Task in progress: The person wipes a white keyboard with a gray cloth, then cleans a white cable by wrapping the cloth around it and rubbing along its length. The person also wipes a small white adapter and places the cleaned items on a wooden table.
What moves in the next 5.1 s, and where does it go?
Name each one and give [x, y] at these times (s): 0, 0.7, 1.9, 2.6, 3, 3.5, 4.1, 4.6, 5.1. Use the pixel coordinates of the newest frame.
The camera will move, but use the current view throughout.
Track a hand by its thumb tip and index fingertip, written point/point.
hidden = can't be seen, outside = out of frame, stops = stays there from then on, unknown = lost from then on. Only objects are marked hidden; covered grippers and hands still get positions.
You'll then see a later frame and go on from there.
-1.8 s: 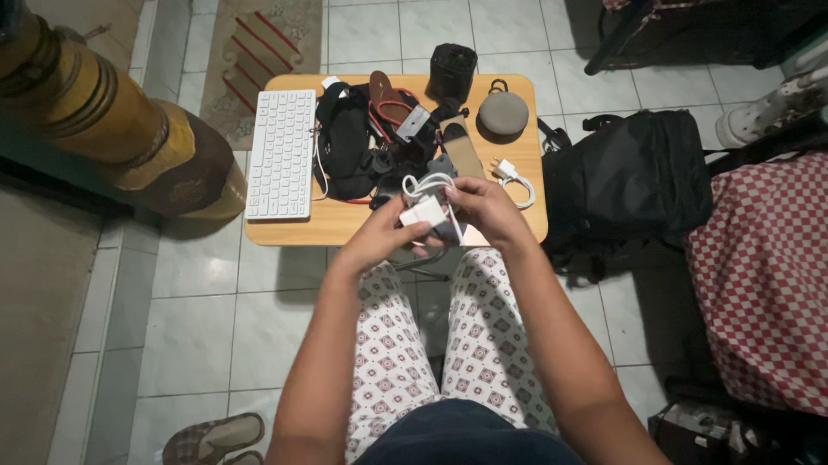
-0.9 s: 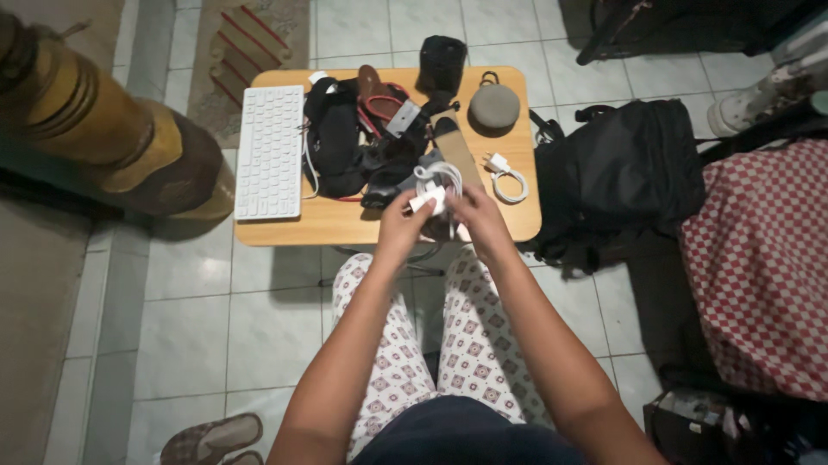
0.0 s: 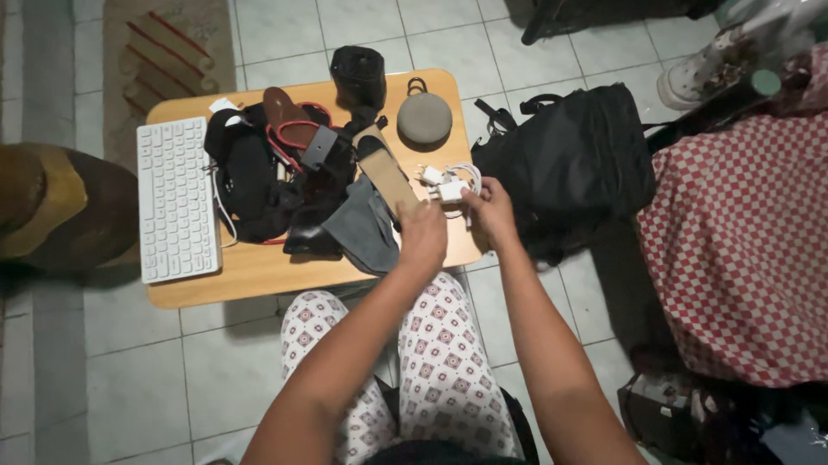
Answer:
white keyboard: [177, 199] [177, 199] [177, 199] [174, 197] [180, 199] [134, 208] [254, 218] [300, 224] [294, 220]
gray cloth: [364, 226] [364, 226] [383, 212] [387, 249] [376, 262] [361, 198] [359, 213] [324, 280] [326, 268]
white charger with coiled cable: [457, 190] [438, 201] stops
white keyboard USB cable: [222, 209] [222, 209] [222, 209] [222, 209] [222, 209] [204, 233] hidden hidden hidden
left hand: [436, 230]/[437, 217] [455, 296]/[454, 271] [319, 243]/[288, 237] [179, 216]/[126, 224] [186, 223]/[173, 226] [138, 243]/[132, 228] [269, 267]/[249, 236] [277, 279]/[295, 246] [282, 288]/[284, 250]
right hand: [462, 193]/[469, 184] [419, 233]/[422, 206] [405, 217]/[405, 212] [401, 248]/[393, 230] [387, 238]/[379, 238] [358, 234]/[352, 192] [376, 247]/[386, 202] [324, 324]/[315, 294] [349, 280]/[331, 252]

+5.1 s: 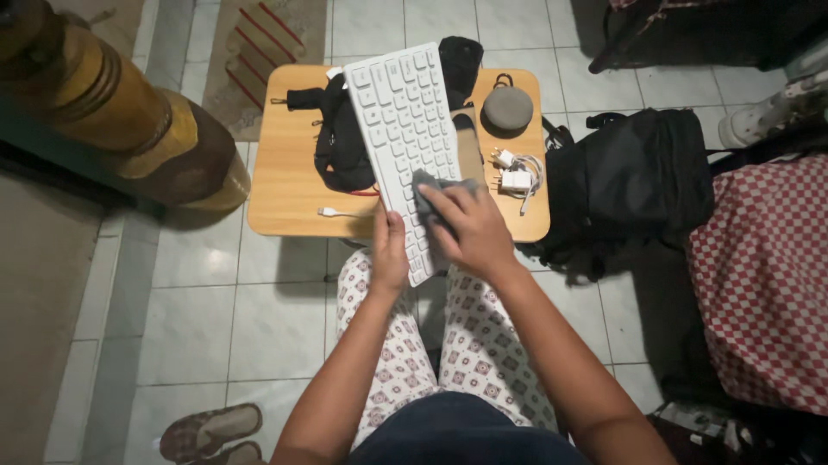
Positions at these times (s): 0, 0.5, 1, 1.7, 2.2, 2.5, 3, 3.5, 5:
white keyboard: [410, 158] [407, 168] [403, 165] [396, 151] [346, 150] [346, 151] [342, 149] [374, 172] [413, 200]
gray cloth: [437, 198] [487, 175] [407, 221] [396, 196] [452, 199] [424, 230] [454, 215] [462, 213] [407, 203]
left hand: [393, 211]/[392, 185] [387, 212]/[390, 189] [382, 204]/[385, 182] [377, 196]/[380, 174] [357, 185]/[347, 168] [373, 189]/[346, 172] [373, 192]/[343, 173] [373, 202]/[367, 186] [388, 227]/[403, 210]
right hand: [455, 211]/[449, 180] [467, 196]/[472, 166] [404, 232]/[399, 200] [398, 208]/[395, 179] [441, 218]/[439, 188] [429, 245]/[419, 219] [451, 231]/[448, 206] [453, 222]/[451, 203] [413, 217]/[409, 198]

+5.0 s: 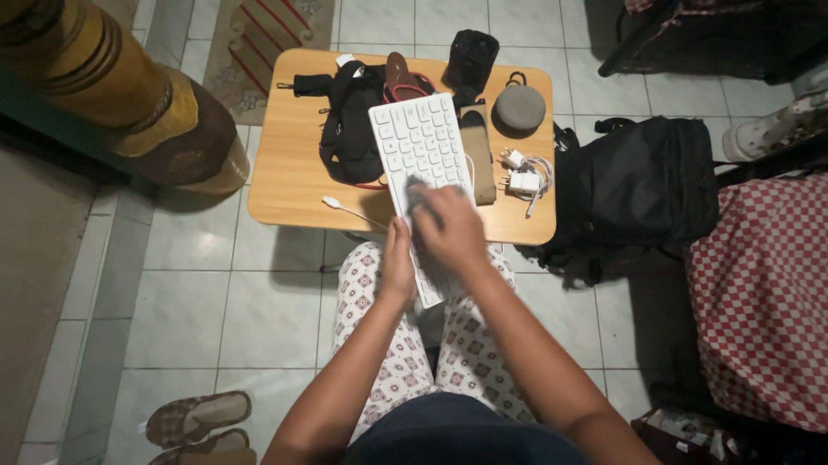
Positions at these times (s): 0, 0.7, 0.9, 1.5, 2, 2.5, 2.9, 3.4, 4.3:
white keyboard: [424, 194] [434, 192] [448, 200] [444, 217] [433, 216] [420, 208] [427, 213] [423, 207] [398, 194]
gray cloth: [418, 196] [428, 201] [426, 186] [430, 146] [425, 160] [422, 198] [438, 178] [463, 162] [450, 211]
left hand: [397, 219]/[411, 203] [397, 215]/[415, 203] [407, 219]/[421, 210] [407, 230]/[417, 222] [394, 229]/[412, 221] [383, 220]/[403, 211] [385, 224]/[407, 213] [380, 221]/[403, 209] [357, 205]/[373, 195]
right hand: [423, 211]/[421, 191] [431, 221]/[427, 194] [426, 202]/[423, 178] [429, 160]/[429, 139] [424, 178]/[424, 154] [424, 215]/[422, 190] [436, 195]/[438, 172] [463, 175]/[464, 153] [449, 220]/[452, 196]

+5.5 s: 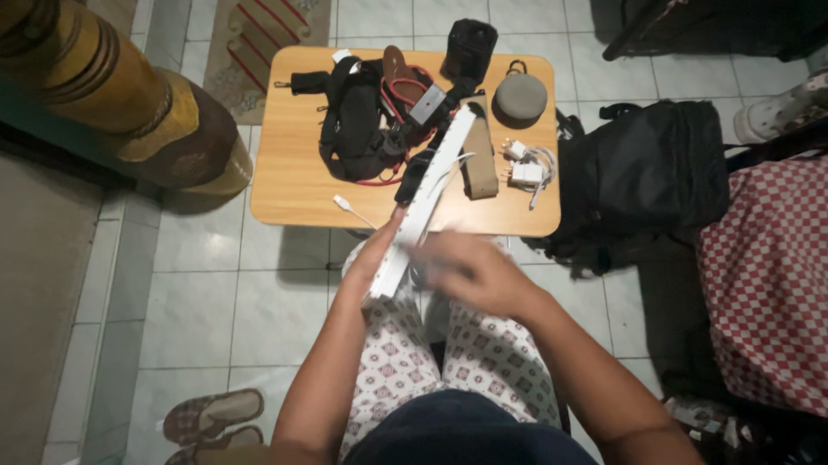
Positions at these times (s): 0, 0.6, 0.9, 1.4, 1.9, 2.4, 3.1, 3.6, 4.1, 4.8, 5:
white keyboard: [422, 203] [411, 214] [395, 203] [416, 205] [417, 206] [399, 203] [405, 197] [410, 193] [394, 177] [385, 179] [376, 172]
gray cloth: [420, 257] [492, 153] [485, 156] [413, 204] [407, 203] [403, 219] [359, 283] [370, 277] [446, 286] [472, 260] [472, 249]
white keyboard USB cable: [433, 265] [420, 258] [430, 259] [472, 162] [475, 160] [447, 147] [446, 261] [458, 240] [425, 189] [376, 120] [361, 131]
left hand: [399, 214]/[419, 214] [399, 231]/[416, 231] [381, 214]/[427, 217] [390, 215]/[427, 215] [385, 216]/[425, 220] [379, 219]/[419, 217] [408, 214]/[437, 234] [400, 208]/[443, 209] [394, 207]/[419, 203] [366, 196]/[398, 185] [360, 188]/[385, 176]
right hand: [441, 276]/[418, 250] [492, 170]/[487, 148] [481, 181]/[482, 155] [418, 223]/[412, 192] [414, 226]/[404, 192] [413, 241]/[402, 205] [372, 304]/[360, 267] [389, 283]/[371, 252] [440, 251]/[432, 241] [446, 253]/[444, 238] [450, 244]/[457, 223]

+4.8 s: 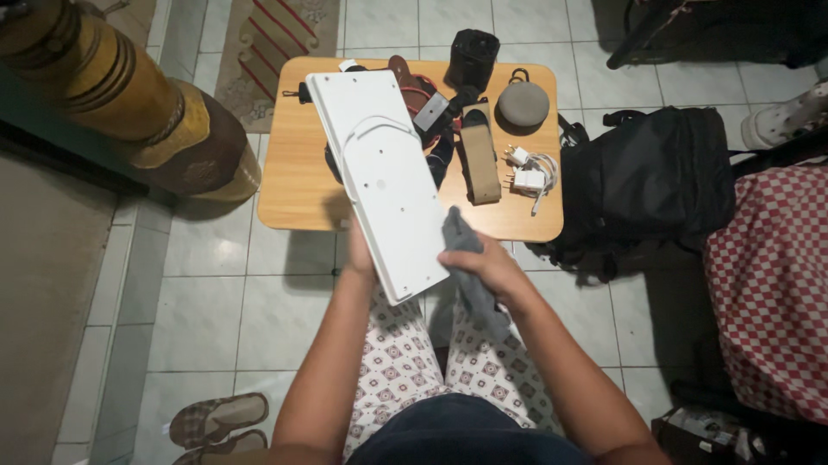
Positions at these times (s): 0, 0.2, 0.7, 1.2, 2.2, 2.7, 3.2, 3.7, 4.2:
white keyboard: [384, 185] [375, 178] [389, 184] [409, 191] [393, 187] [449, 231] [441, 228] [439, 230] [431, 237]
gray cloth: [471, 265] [470, 254] [454, 191] [412, 201] [418, 257] [477, 138] [438, 181] [443, 182] [448, 206]
white keyboard USB cable: [375, 127] [360, 138] [372, 155] [401, 165] [369, 157] [444, 205] [442, 267] [440, 275] [432, 283]
left hand: [365, 202]/[397, 191] [359, 194]/[384, 182] [371, 207]/[406, 198] [393, 214]/[418, 200] [368, 204]/[399, 195] [435, 256]/[439, 233] [432, 252]/[431, 233] [424, 255]/[424, 232] [415, 258]/[420, 236]
right hand: [444, 258]/[443, 243] [448, 249]/[456, 228] [435, 218]/[433, 192] [430, 211]/[424, 181] [428, 268]/[424, 240] [473, 160]/[476, 129] [437, 191]/[434, 170] [442, 202]/[440, 178] [450, 222]/[448, 198]

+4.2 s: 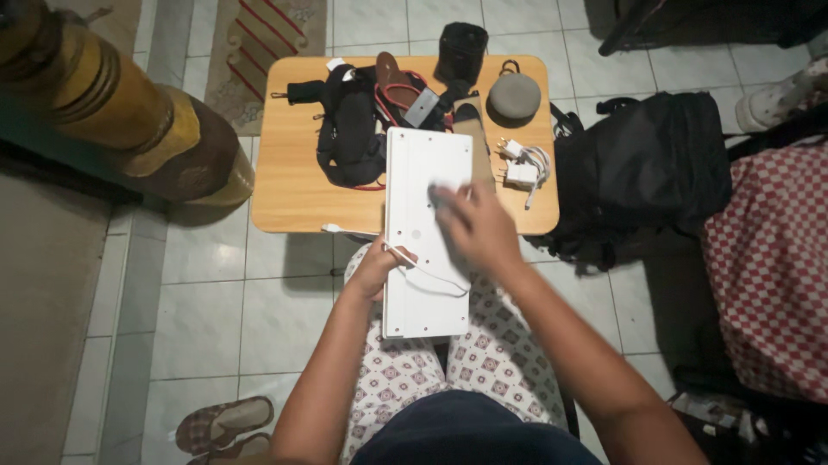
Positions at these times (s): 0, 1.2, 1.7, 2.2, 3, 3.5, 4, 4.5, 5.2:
white keyboard: [427, 232] [428, 231] [429, 225] [391, 191] [317, 180] [270, 148] [306, 164] stops
gray cloth: [441, 200] [432, 128] [436, 118] [459, 220] [505, 264] [491, 230] [484, 206] [487, 170] [492, 174]
white keyboard USB cable: [430, 278] [432, 279] [431, 276] [396, 217] [432, 240] [445, 226] [438, 204] [436, 162] [440, 161]
left hand: [411, 254]/[415, 231] [420, 257]/[420, 230] [416, 259]/[419, 228] [397, 216]/[386, 190] [312, 191]/[312, 175] [291, 173]/[255, 138] [333, 176]/[307, 142] [424, 231]/[398, 189] [451, 175]/[447, 166]
right hand: [444, 216]/[441, 192] [430, 142]/[428, 114] [439, 139]/[433, 116] [444, 214]/[451, 179] [477, 258]/[469, 256] [468, 202]/[459, 206] [469, 166]/[456, 173] [498, 132]/[476, 139] [499, 139]/[473, 138]

